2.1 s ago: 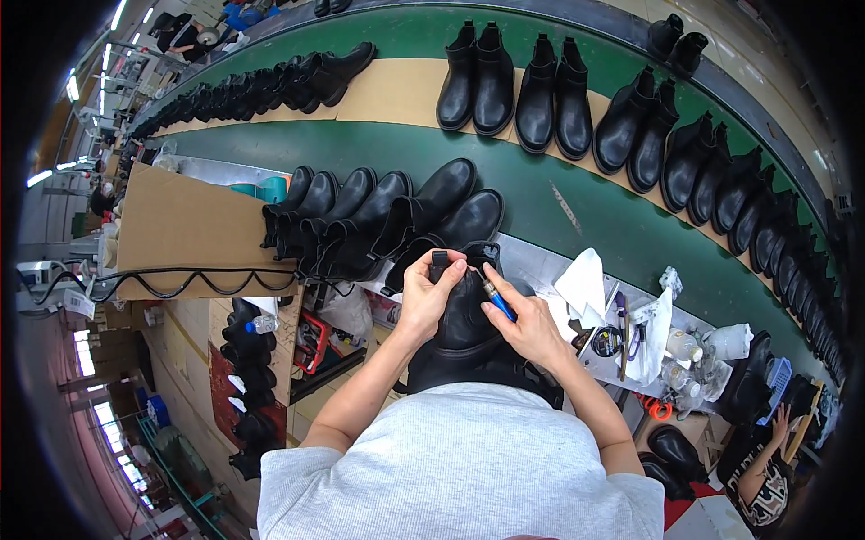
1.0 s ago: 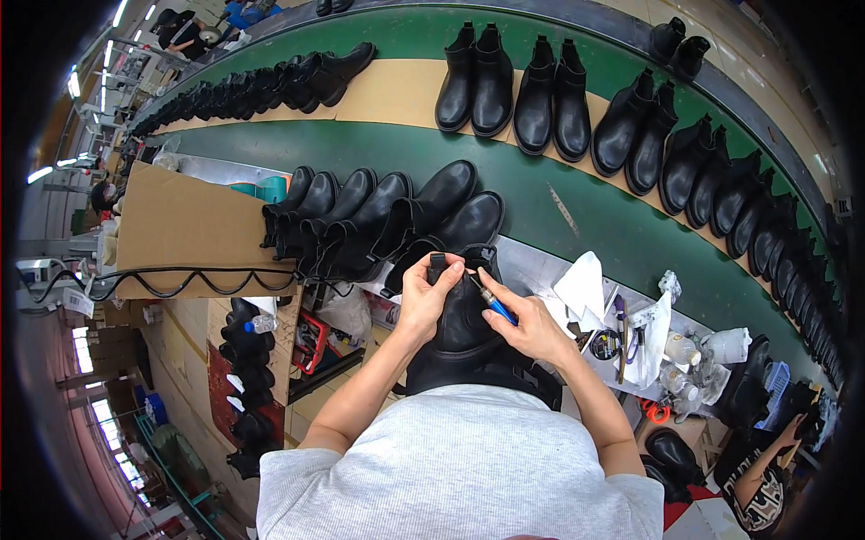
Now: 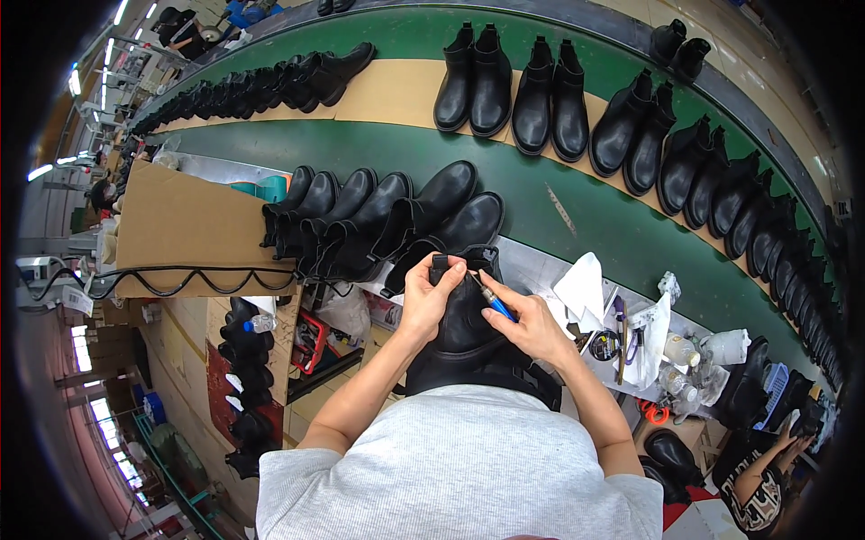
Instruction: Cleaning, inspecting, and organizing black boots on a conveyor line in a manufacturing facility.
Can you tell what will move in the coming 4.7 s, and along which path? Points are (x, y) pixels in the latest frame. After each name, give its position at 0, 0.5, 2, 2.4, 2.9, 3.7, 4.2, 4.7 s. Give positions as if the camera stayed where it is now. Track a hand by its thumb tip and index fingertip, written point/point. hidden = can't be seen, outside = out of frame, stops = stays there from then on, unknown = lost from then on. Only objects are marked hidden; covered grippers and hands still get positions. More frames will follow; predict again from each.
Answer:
black ankle boot: (466, 315) (467, 314) (475, 304) (486, 311) (501, 334) (495, 331) (485, 344) (483, 335)
blue-handled tool: (495, 302) (495, 307) (560, 293) (574, 307) (505, 313) (725, 382) (715, 384) (715, 384)
left hand: (462, 268)/(461, 264) (463, 268)/(463, 265) (464, 267)/(463, 257) (491, 271)/(493, 267) (515, 322)/(525, 313) (477, 283)/(481, 292) (472, 297)/(475, 306) (467, 290)/(467, 299)
right hand: (489, 317)/(487, 273) (491, 322)/(488, 278) (539, 321)/(534, 299) (552, 326)/(557, 302) (507, 362)/(507, 348) (713, 394)/(722, 389) (516, 332)/(534, 306) (527, 290)/(532, 274)

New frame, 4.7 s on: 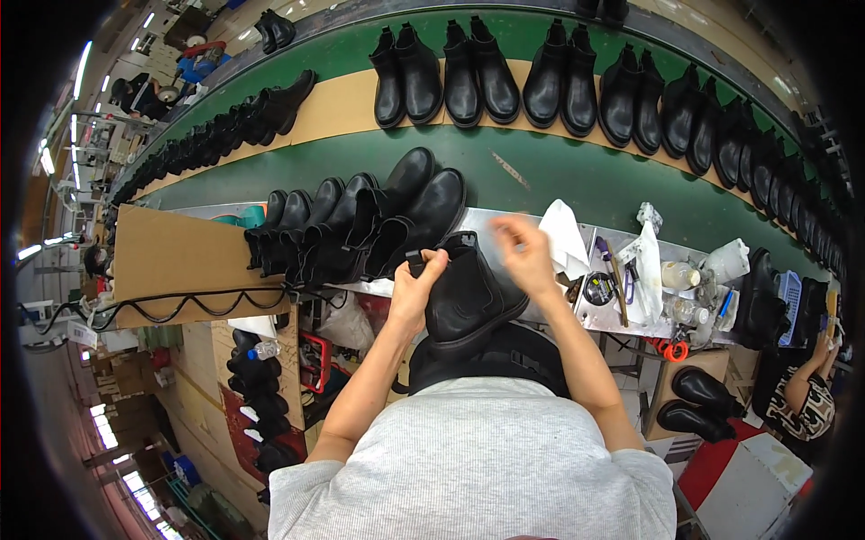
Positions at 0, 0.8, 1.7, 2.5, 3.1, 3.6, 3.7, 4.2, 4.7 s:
white wiping cloth: (564, 238) (598, 276) (651, 339) (487, 297) (487, 289) (482, 289) (482, 286) (484, 294) (490, 297)
left hand: (440, 253)/(442, 263) (460, 259)/(453, 262) (449, 248)/(449, 255) (447, 252)/(449, 266) stops
right hand: (500, 243)/(500, 225) (617, 300)/(616, 288) (682, 327)/(692, 314) (469, 279)/(463, 255) (477, 279)/(469, 258) (474, 280)/(466, 258) (474, 280)/(467, 258) (474, 280)/(467, 259) (470, 279)/(469, 268)

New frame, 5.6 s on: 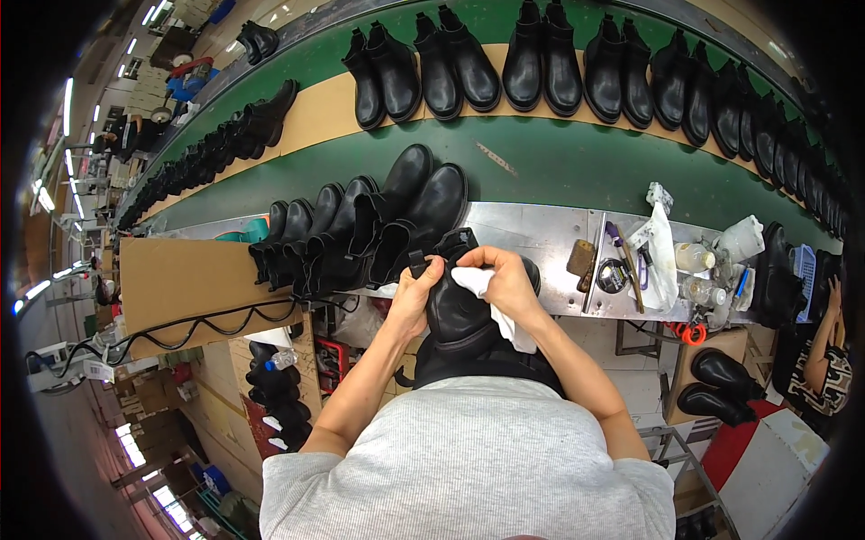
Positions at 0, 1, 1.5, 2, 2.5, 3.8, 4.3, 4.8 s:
white wiping cloth: (487, 294) (482, 294) (476, 295) (476, 284) (471, 278) (489, 289) stops
left hand: (437, 259)/(444, 267) (438, 255)/(447, 263) (438, 253)/(443, 259) (443, 251)/(451, 260) (440, 249)/(448, 258) (451, 249)/(462, 259) stops
right hand: (457, 280)/(456, 267) (456, 281)/(453, 267) (459, 282)/(456, 268) (462, 279)/(457, 263) (462, 272)/(455, 260) (477, 273)/(465, 262) stops

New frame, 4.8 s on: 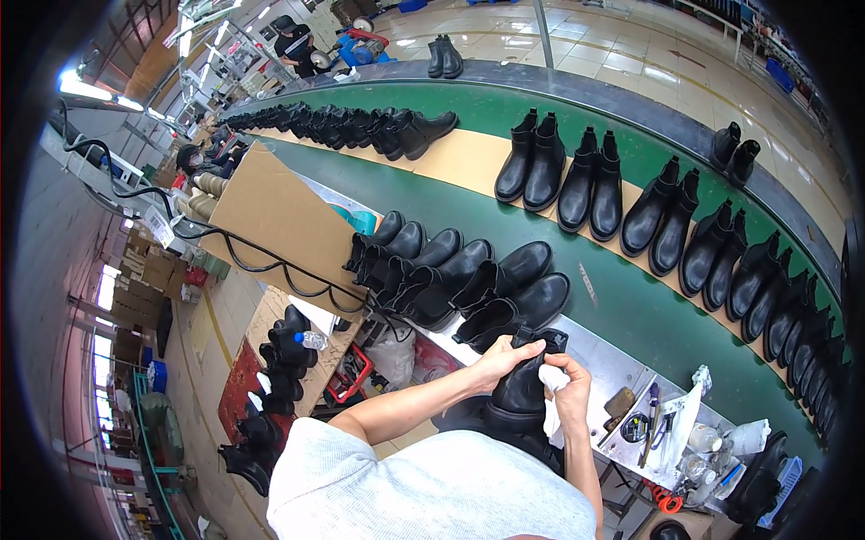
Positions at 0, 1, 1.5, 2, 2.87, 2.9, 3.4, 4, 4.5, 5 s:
black ankle boot: (522, 385) (527, 380) (530, 377) (527, 378) (581, 336) (584, 337) (580, 346) (458, 100) (452, 138) (432, 133)
white wiping cloth: (553, 391) (545, 386) (549, 382) (551, 381) (668, 429) stops
left hand: (542, 345)/(543, 357) (530, 338)/(532, 347) (530, 335)/(535, 345) (531, 336)/(534, 345) (566, 388)/(569, 383) (564, 388)/(567, 380) (547, 390)/(560, 357) (452, 137)/(448, 123) (457, 168)/(439, 162) (448, 169)/(419, 168)
right hand: (543, 375)/(544, 362) (538, 371)/(547, 360) (548, 369)/(567, 341) (544, 369)/(550, 345) (608, 381)/(613, 372) (603, 380)/(606, 371) (601, 360)/(580, 367) (588, 401)/(590, 413) (581, 372)/(581, 395) (580, 394)/(565, 425)

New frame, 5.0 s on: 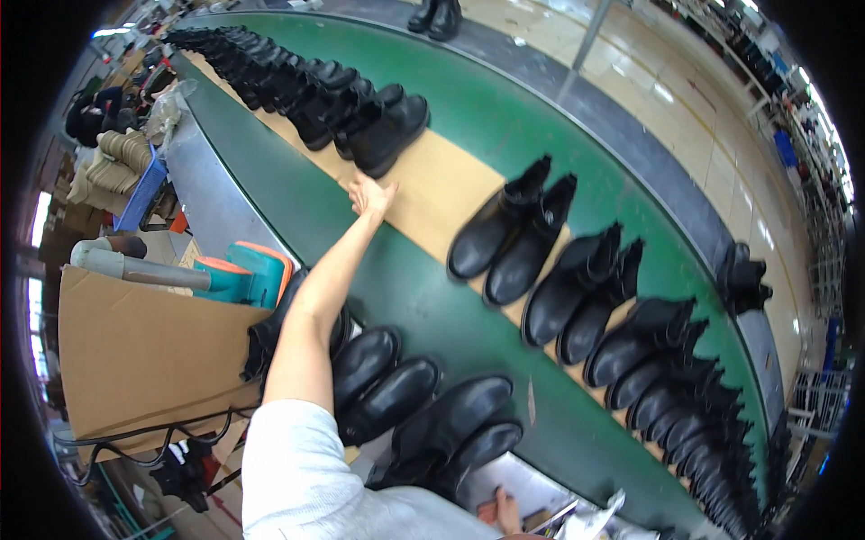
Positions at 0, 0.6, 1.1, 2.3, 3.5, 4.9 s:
black ankle boot: (453, 416) (460, 413) (455, 422) (438, 439) stops
black ankle boot: (495, 223) (495, 223) (495, 223) (476, 207) (522, 485) (558, 501)
black ankle boot: (530, 243) (530, 243) (530, 243) (510, 230) (496, 453) (529, 471)
left hand: (396, 187)/(354, 175) (432, 407)/(447, 382) (445, 426)/(436, 391) (525, 187)/(515, 174) (501, 466)/(493, 458) (525, 499)/(528, 476)
right hand: (502, 490)/(483, 510) (481, 447)/(479, 439) (496, 458)/(471, 443) (521, 468)/(494, 494) (547, 506)/(535, 488) (578, 507)/(568, 485)

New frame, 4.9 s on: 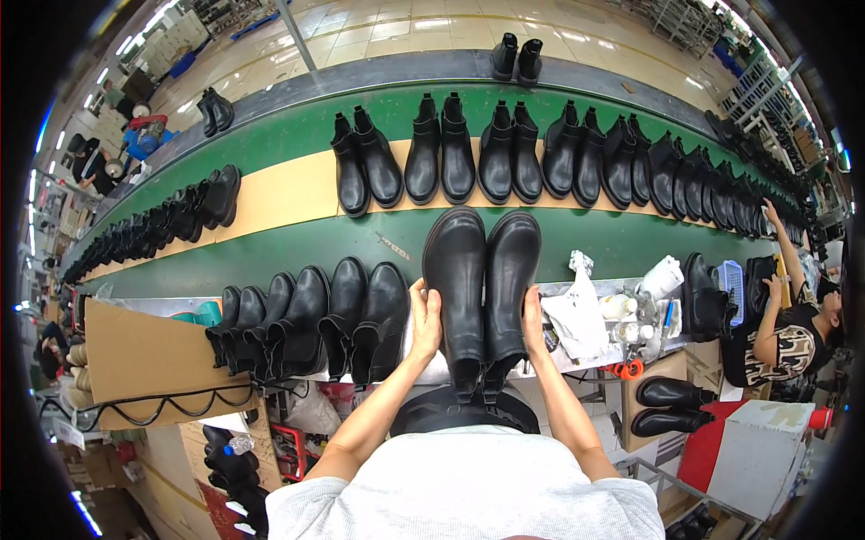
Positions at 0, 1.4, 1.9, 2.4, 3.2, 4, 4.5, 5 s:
white wiping cloth: (574, 321) (574, 321) (574, 321) (574, 321) (566, 324) (595, 327) (603, 362) (618, 367)
black ankle boot: (510, 297) (497, 260) (458, 279) stops
black ankle boot: (457, 294) (448, 262) (430, 287) (433, 292) (455, 321) (474, 327) stops
left hand: (430, 291)/(432, 283) (414, 273)/(446, 272) (421, 300)/(415, 275) (429, 317)/(388, 263) (463, 317)/(439, 295) (483, 329)/(457, 293) (485, 332)/(461, 304) (486, 330)/(462, 305)
right hand: (531, 285)/(511, 283) (519, 267)/(496, 269) (514, 287)/(492, 285) (490, 323)/(488, 318) (584, 314)/(582, 316) (603, 342)/(602, 331) (600, 354)/(607, 342) (639, 352)/(641, 341)

